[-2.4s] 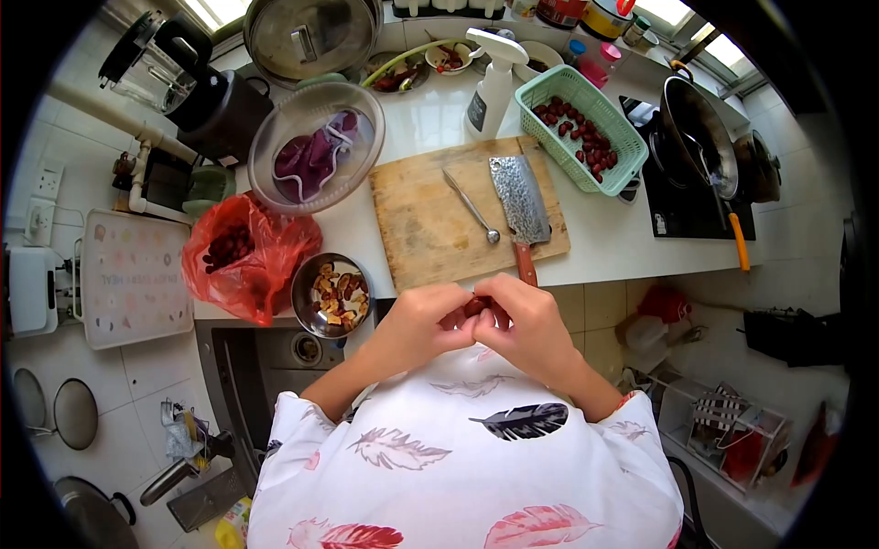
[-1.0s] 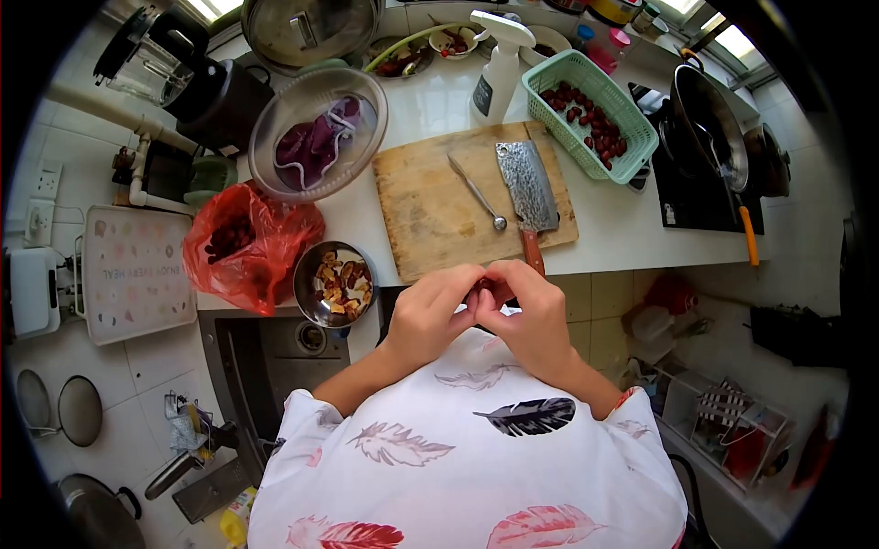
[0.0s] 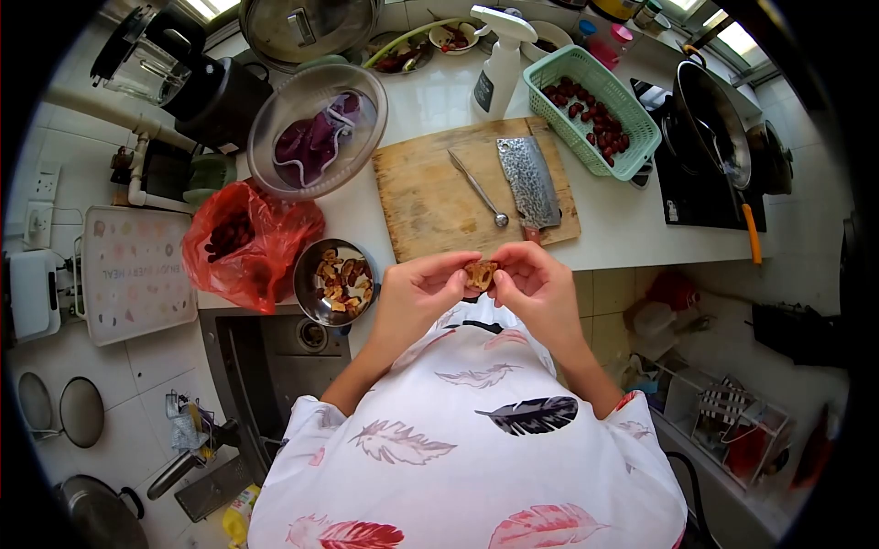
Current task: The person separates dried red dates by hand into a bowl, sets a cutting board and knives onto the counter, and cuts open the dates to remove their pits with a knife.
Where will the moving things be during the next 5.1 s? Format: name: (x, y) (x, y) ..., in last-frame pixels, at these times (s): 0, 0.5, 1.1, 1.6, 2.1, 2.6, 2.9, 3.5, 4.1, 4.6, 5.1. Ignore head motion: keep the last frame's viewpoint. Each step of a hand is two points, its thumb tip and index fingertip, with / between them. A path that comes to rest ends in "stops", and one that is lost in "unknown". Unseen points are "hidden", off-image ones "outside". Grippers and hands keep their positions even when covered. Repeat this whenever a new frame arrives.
dried red date: (481, 274) (479, 265) (472, 254) (472, 263) (458, 259) (465, 234) (437, 245) (430, 243) (379, 286) (398, 293) (410, 305)
small steel knife with scoop end: (478, 188) (478, 188) (478, 188) (478, 188) (478, 188) (478, 188) (478, 188) (474, 185) (510, 303) (503, 327) (506, 338)
left hand: (462, 273)/(474, 254) (459, 269)/(466, 250) (459, 263)/(455, 245) (470, 273)/(473, 252) (458, 270)/(454, 237) (370, 262)/(372, 236) (367, 273)/(367, 250) (426, 248)/(433, 230) (385, 302)/(369, 254) (405, 313)/(391, 260) (415, 319)/(403, 280)
right hand: (496, 276)/(492, 261) (492, 273)/(488, 257) (478, 271)/(484, 248) (483, 275)/(487, 258) (461, 268)/(463, 249) (473, 231)/(461, 221) (444, 249)/(443, 236) (483, 198)/(492, 182) (519, 324)/(509, 304) (518, 342)/(497, 305) (514, 347)/(502, 323)

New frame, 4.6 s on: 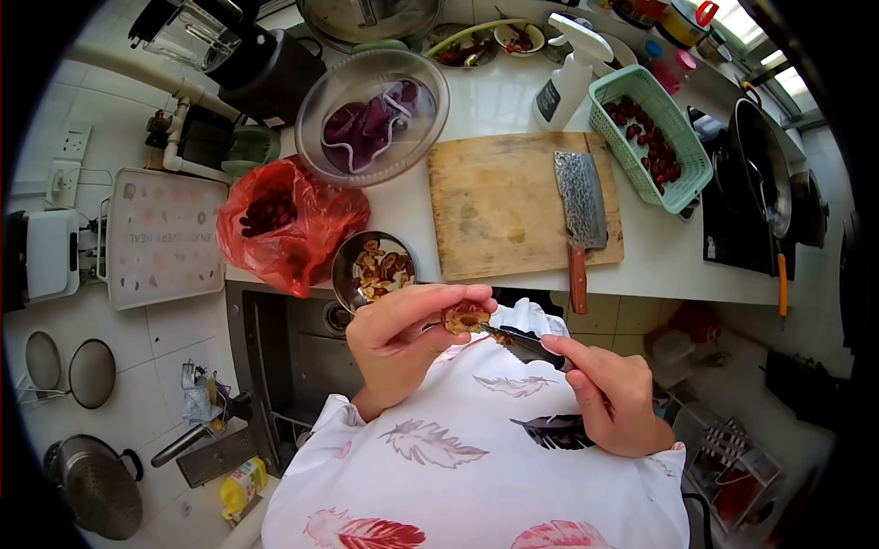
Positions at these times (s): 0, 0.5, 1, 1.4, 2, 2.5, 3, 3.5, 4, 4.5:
dried red date: (466, 318) (473, 330) (483, 309) (490, 325) (493, 334) (489, 338) (485, 333) (485, 298) (447, 278) (475, 261)
small steel knife with scoop end: (552, 357) (553, 367) (554, 349) (554, 362) (552, 362) (550, 361) (548, 356) (564, 340) (546, 331) (545, 324)
left hand: (468, 339)/(464, 285) (473, 343)/(472, 307) (466, 297)/(502, 296) (478, 307)/(476, 331) (483, 313)/(488, 339) (479, 306)/(493, 350) (478, 297)/(466, 348) (466, 272)/(482, 313) (411, 270)/(457, 271) (465, 271)/(487, 256)
right hand: (567, 376)/(556, 340) (563, 380)/(556, 357) (563, 368)/(564, 340) (562, 384)/(564, 357) (558, 378)/(556, 356) (557, 375)/(543, 355) (554, 369)/(544, 347) (552, 354)/(573, 361) (542, 345)/(545, 324) (549, 342)/(544, 310)

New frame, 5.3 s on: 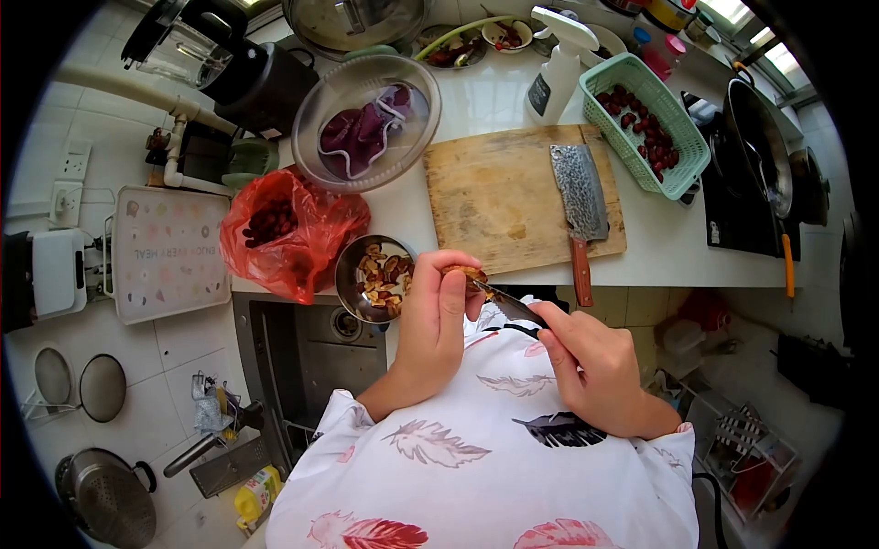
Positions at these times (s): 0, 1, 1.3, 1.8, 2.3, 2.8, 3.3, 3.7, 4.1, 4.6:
dried red date: (470, 276) (493, 309) (488, 315) (484, 317) (488, 294) (492, 288) (471, 291) (480, 295) (489, 299) (500, 303)
small steel knife with scoop end: (538, 320) (544, 336) (541, 340) (529, 352) (537, 338) (534, 353) (588, 333) (528, 302) (511, 313) (509, 333)
left hand: (461, 274)/(475, 267) (485, 296)/(493, 292) (475, 295)/(491, 296) (462, 300)/(496, 302) (466, 276)/(487, 310) (468, 272)/(497, 310) (449, 266)/(456, 301) (497, 293)/(499, 302) (498, 310)/(497, 306) (488, 277)/(497, 319)
right hand: (545, 338)/(540, 309) (553, 354)/(550, 330) (540, 350)/(529, 330) (535, 360)/(507, 364) (540, 348)/(535, 335) (545, 342)/(537, 372) (557, 342)/(566, 322) (508, 322)/(520, 293) (503, 326)/(510, 303) (507, 321)/(509, 304)

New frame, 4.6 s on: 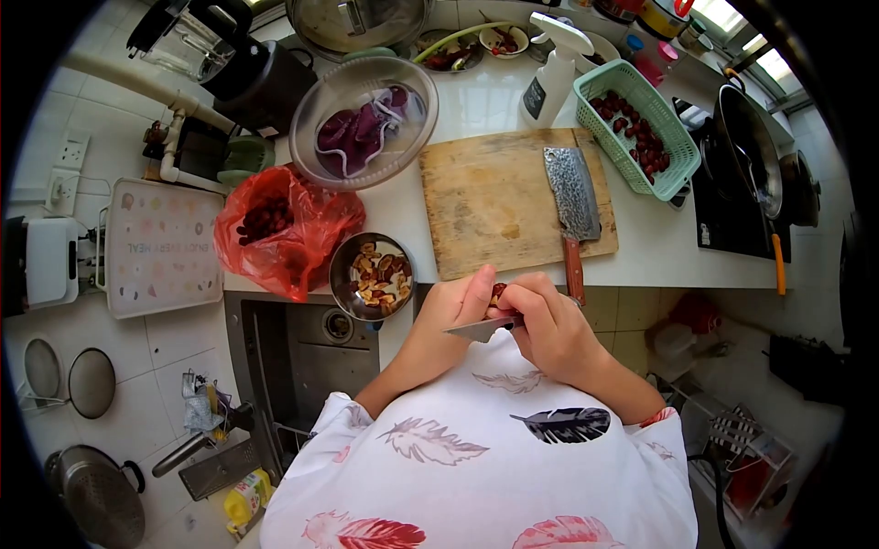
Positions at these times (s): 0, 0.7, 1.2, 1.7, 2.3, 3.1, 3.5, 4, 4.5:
dried red date: (499, 294) (498, 286) (451, 294) (408, 302) hidden hidden hidden hidden hidden
small steel knife with scoop end: (508, 323) (521, 324) (507, 318) (462, 262) (307, 319) (449, 215) (496, 244) (579, 226) (603, 214)
left hand: (487, 268)/(495, 310) (487, 261)/(493, 308) (472, 281)/(480, 307) (377, 297)/(404, 327) (362, 303)/(385, 301) (351, 300)/(346, 281) (471, 263)/(467, 247) (563, 225)/(557, 222) (594, 213)/(589, 207)
right hand: (506, 312)/(508, 293) (509, 313)/(510, 297) (486, 314)/(482, 294) (422, 296)/(424, 284) (293, 346)/(287, 333) (424, 225)/(427, 235) (472, 246)/(476, 256) (569, 221)/(573, 231) (602, 210)/(615, 213)

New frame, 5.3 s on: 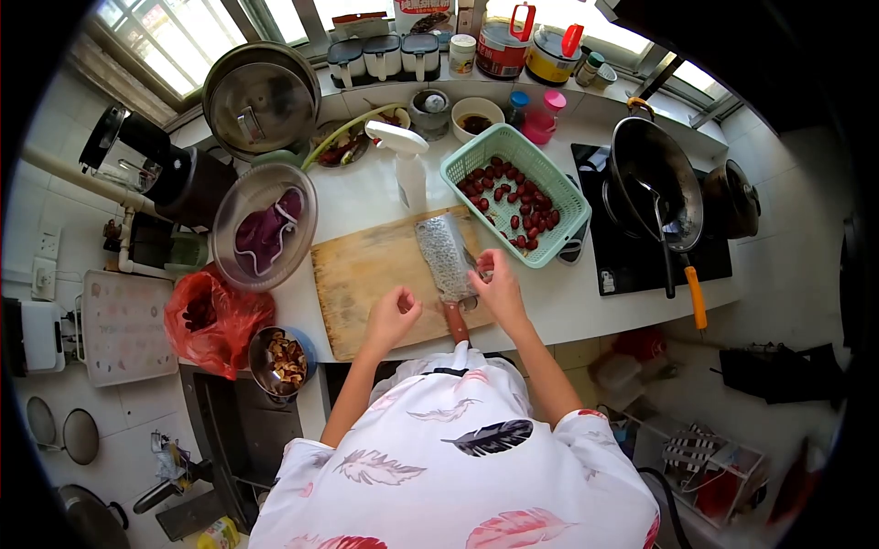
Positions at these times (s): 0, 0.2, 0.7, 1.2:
small steel knife with scoop end: (481, 274) (499, 270) stops
left hand: (422, 305)/(411, 304) (412, 310)/(405, 309) (393, 326)/(394, 318) (393, 334)/(394, 325)
right hand: (476, 269)/(484, 251) (505, 225)/(511, 219) (499, 201)/(498, 175) (491, 195)/(502, 186)

